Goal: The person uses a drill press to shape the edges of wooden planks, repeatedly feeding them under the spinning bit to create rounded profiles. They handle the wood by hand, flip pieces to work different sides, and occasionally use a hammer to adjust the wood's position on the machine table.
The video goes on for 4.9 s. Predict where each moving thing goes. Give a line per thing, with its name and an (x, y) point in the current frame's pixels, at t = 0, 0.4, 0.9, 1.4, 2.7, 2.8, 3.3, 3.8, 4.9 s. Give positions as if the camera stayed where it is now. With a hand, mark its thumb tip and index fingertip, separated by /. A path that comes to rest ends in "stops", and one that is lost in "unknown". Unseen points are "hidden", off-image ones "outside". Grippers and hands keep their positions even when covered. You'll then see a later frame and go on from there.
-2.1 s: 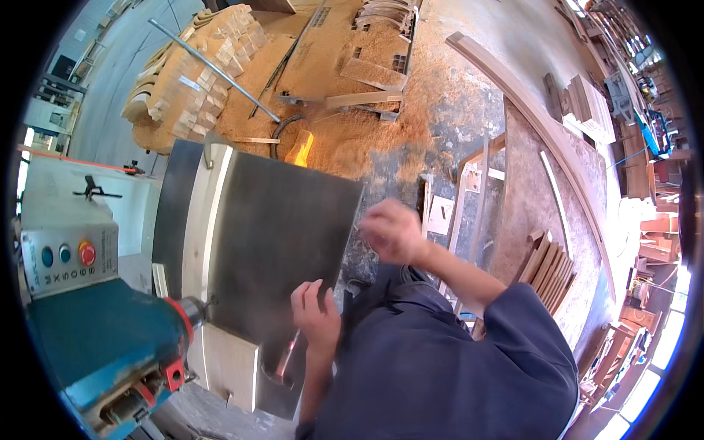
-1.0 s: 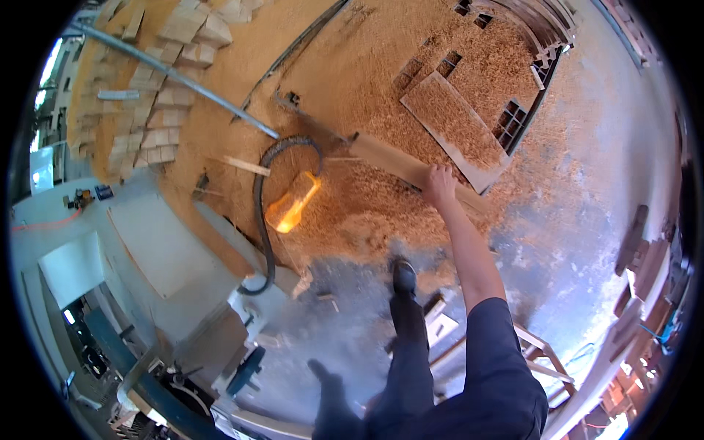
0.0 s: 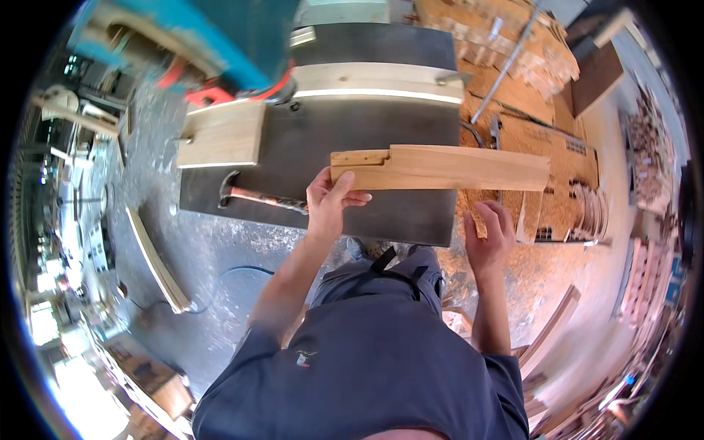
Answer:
notched curved wooden plank: (440, 168) (415, 167) (415, 143) (407, 138) (352, 119) (353, 118) (352, 121) (361, 119) (358, 124)
left hand: (349, 173)/(352, 168) (325, 180)/(329, 169) (343, 157)/(332, 155) (346, 150)/(340, 148) (338, 149)/(307, 129) (337, 149)/(306, 128) (286, 130)/(275, 116) (289, 115)/(280, 103) (284, 129)/(273, 113)
right hand: (459, 220)/(476, 196) (465, 164)/(435, 146) (457, 121)/(418, 124) (460, 134)/(419, 121) (375, 136)/(369, 117) (373, 136)/(367, 116) (362, 134)/(360, 117) stops

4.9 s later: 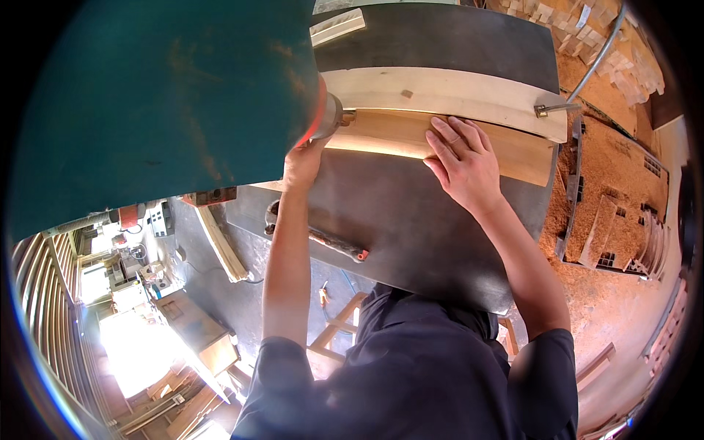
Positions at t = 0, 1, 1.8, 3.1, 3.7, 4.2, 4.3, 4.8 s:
notched curved wooden plank: (424, 134) (416, 142) (416, 143) (406, 151) (406, 147) (402, 149) (404, 148) (420, 159)
left hand: (329, 134)/(313, 114) (313, 140)/(286, 122) (323, 150)/(283, 121) (322, 146)/(300, 123) (334, 139)/(298, 118) (328, 141)/(305, 117) (326, 145)/(305, 120) (335, 176)/(324, 155)
right hand: (431, 157)/(432, 134) (431, 164)/(431, 138) (432, 166)/(432, 140) (416, 178)/(416, 153) (417, 173)/(413, 150) (417, 174)/(413, 151) (417, 174)/(413, 152) (434, 185)/(428, 165)

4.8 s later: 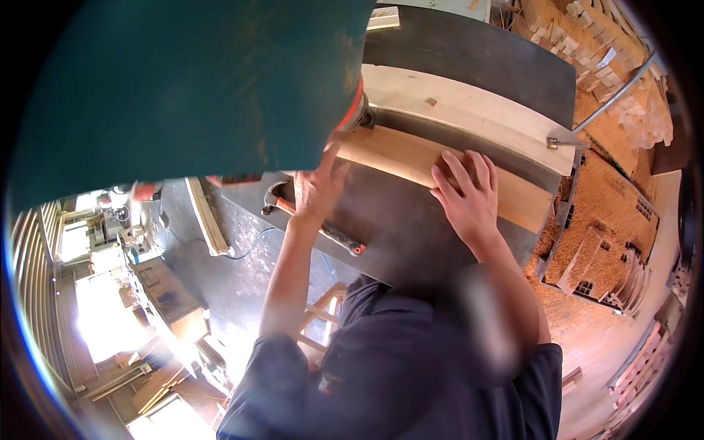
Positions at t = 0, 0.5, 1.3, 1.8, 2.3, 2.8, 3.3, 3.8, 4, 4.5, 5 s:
notched curved wooden plank: (431, 165) (453, 177) (450, 107) (436, 114) (435, 182) (440, 179) (446, 184) (429, 205) (425, 208) (416, 198) (423, 209)
left hand: (343, 166)/(336, 143) (346, 182)/(359, 157) (331, 152)/(345, 126) (325, 154)/(342, 132) (341, 180)/(362, 168) (339, 180)/(360, 168) (337, 185)/(355, 170) (341, 188)/(360, 176) (374, 216)/(390, 198) (399, 218)/(413, 202) (394, 214)/(409, 199)
right hand: (439, 192)/(439, 172) (560, 282)/(570, 273) (395, 224)/(396, 221) (348, 167)/(358, 160) (340, 211)/(349, 207) (370, 243)/(377, 242) (393, 248)/(399, 247) (447, 334)/(451, 333) (506, 315)/(521, 318) outside outside

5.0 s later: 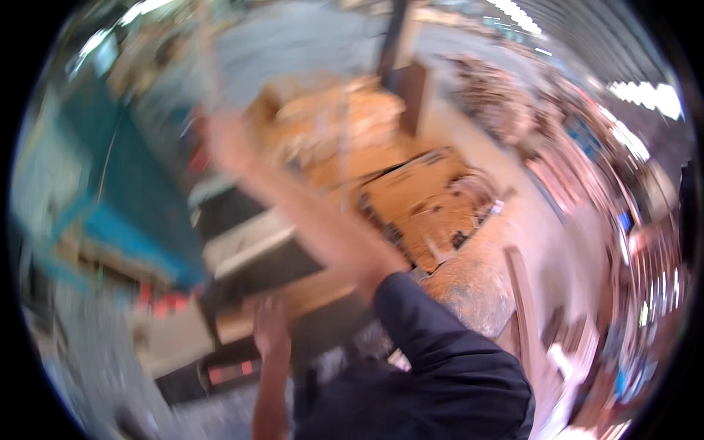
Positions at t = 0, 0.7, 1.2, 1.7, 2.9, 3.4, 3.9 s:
notched curved wooden plank: (297, 299) (289, 295) (267, 280) (264, 272) (258, 264) stops
left hand: (286, 319)/(284, 301) (241, 328)/(227, 311) (225, 312)/(210, 296) (222, 305)/(209, 290) (221, 298)/(210, 284) stops
right hand: (213, 128)/(217, 121) (327, 302)/(314, 282) (306, 280)/(293, 265) (299, 270)/(286, 255) (296, 262)/(284, 247) stops

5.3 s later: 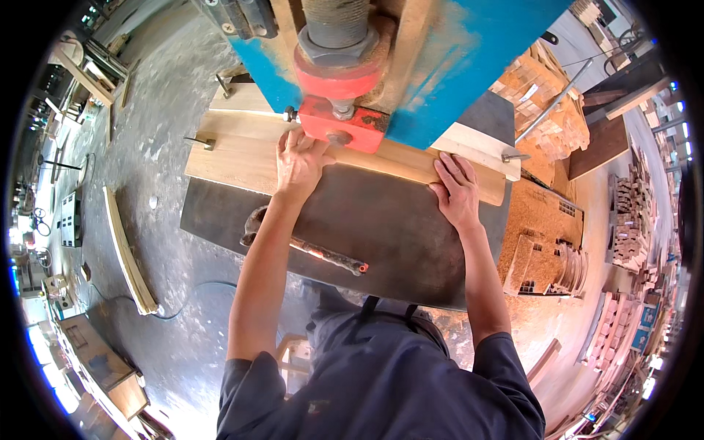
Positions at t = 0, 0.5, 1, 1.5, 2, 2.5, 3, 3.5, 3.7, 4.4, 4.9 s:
notched curved wooden plank: (407, 163) (409, 164) (410, 161) (412, 160) (435, 169) (416, 167) (422, 163) (434, 165) (442, 167) (457, 186) (463, 208)
left hand: (329, 161)/(329, 139) (326, 162)/(321, 145) (414, 184)/(383, 162) (407, 170)/(371, 159) (411, 176)/(378, 164) (396, 176)/(358, 167) (387, 174)/(348, 168) (408, 178)/(370, 171) (418, 179)/(391, 165) (460, 210)/(459, 183) (490, 240)/(486, 221)
right hand: (435, 183)/(438, 162) (435, 184)/(438, 162) (431, 183)/(435, 161) (442, 188)/(431, 168) (464, 199)/(453, 180) unknown

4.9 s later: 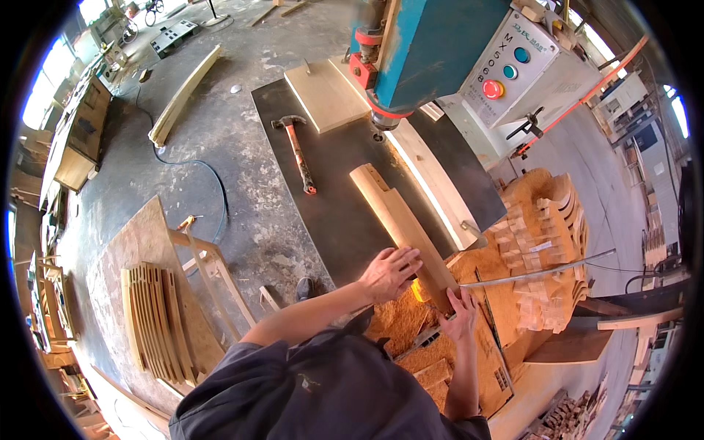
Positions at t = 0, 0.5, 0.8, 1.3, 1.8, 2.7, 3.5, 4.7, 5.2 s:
notched curved wooden plank: (408, 232) (398, 245) (399, 251) (399, 250) (388, 229) (420, 234) (387, 229) (345, 237) (332, 227)
claw hammer with red handle: (298, 153) (298, 153) (298, 153) (298, 153) (298, 153) (298, 153) (298, 153) (452, 287) (458, 278)
left hand: (409, 276)/(417, 258) (362, 190)/(367, 178) (369, 199)/(372, 194) (368, 200)/(371, 196) (288, 190)/(291, 186) (366, 250)/(365, 251) (285, 249)/(282, 243) (365, 240)/(369, 229) (441, 221)/(431, 210)
right hand: (443, 312)/(448, 291) (444, 324)/(458, 301) (443, 328)/(456, 307) (443, 328)/(456, 306) (407, 280)/(420, 256) (408, 269)/(422, 241) (316, 210)/(328, 188) (454, 310)/(463, 313) (460, 296)/(468, 302)

